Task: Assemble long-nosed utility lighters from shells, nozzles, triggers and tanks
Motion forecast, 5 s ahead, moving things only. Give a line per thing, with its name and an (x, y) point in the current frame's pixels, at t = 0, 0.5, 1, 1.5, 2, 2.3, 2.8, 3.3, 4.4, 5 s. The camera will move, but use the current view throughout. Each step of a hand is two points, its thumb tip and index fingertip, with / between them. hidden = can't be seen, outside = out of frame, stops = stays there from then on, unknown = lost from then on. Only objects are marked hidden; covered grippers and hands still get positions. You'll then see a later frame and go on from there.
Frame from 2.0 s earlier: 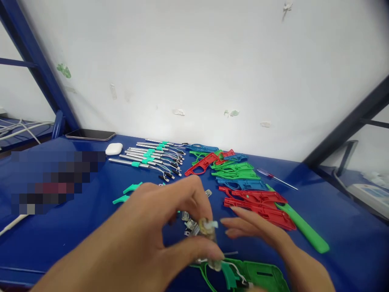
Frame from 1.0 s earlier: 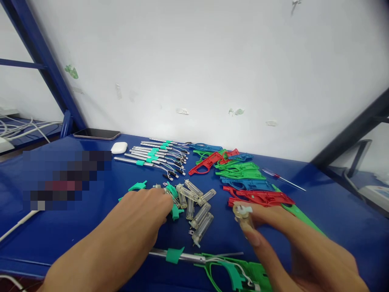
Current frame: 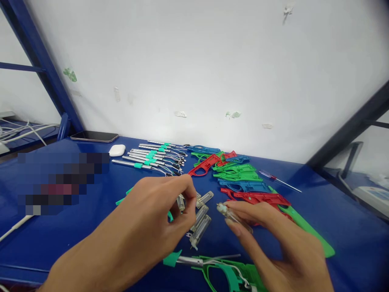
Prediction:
clear plastic fuel tank: (233, 217) (238, 220) (241, 220) (241, 223) (243, 229) (247, 232) (245, 231) (239, 229) (276, 228) (262, 265)
left hand: (188, 199)/(192, 211) (208, 199)/(219, 206) (205, 198)/(216, 212) (204, 201)/(215, 213) (191, 207)/(209, 226) (196, 205)/(210, 236) (195, 216)/(207, 242) (197, 219)/(206, 246) (200, 223)/(224, 220) (219, 246)/(221, 260)
right hand: (232, 221)/(227, 212) (234, 218)/(228, 214) (235, 219)/(230, 211) (233, 220)/(229, 213) (236, 225)/(230, 209) (239, 228)/(226, 209) (243, 234)/(226, 213) (243, 240)/(228, 213) (271, 231)/(258, 219) (254, 263)/(239, 250)

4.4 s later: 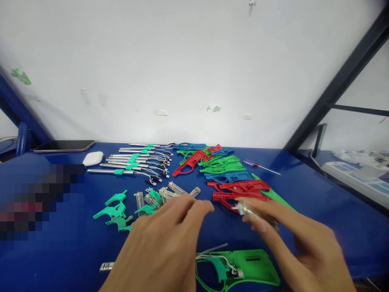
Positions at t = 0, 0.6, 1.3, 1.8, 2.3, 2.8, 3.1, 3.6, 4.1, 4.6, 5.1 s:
clear plastic fuel tank: (255, 215) (246, 252) (245, 249) (244, 248) (244, 244) (245, 242) (247, 241) (248, 240) (248, 242) (249, 244) (248, 245)
left hand: (183, 223)/(207, 216) (206, 241)/(209, 255) (227, 249)/(219, 247) (203, 242)/(217, 257) (199, 243)/(217, 252) (210, 238)/(219, 244) (213, 236)/(221, 243) (215, 233)/(221, 241) (216, 235)/(222, 244) (216, 240)/(222, 250) (212, 245)/(222, 252)
right hand: (251, 218)/(239, 209) (238, 251)/(226, 241) (241, 250)/(229, 238) (241, 247)/(229, 236) (248, 247)/(233, 234) (252, 248)/(235, 235) (254, 245)/(236, 232) (256, 244)/(238, 230) (253, 245)/(237, 232) (259, 253)/(239, 237) (253, 247)/(236, 235)

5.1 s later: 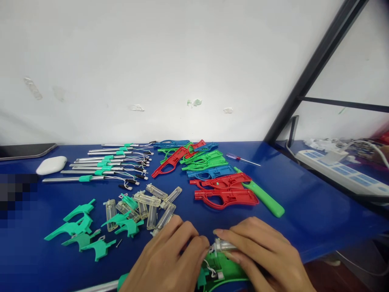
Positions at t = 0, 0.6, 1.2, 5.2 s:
left hand: (192, 249)/(204, 254) (194, 245)/(206, 245) (193, 249)/(205, 252) (213, 266)/(215, 256)
right hand: (232, 247)/(215, 236) (235, 244)/(218, 233) (232, 246)/(215, 237) (236, 248)/(226, 251)

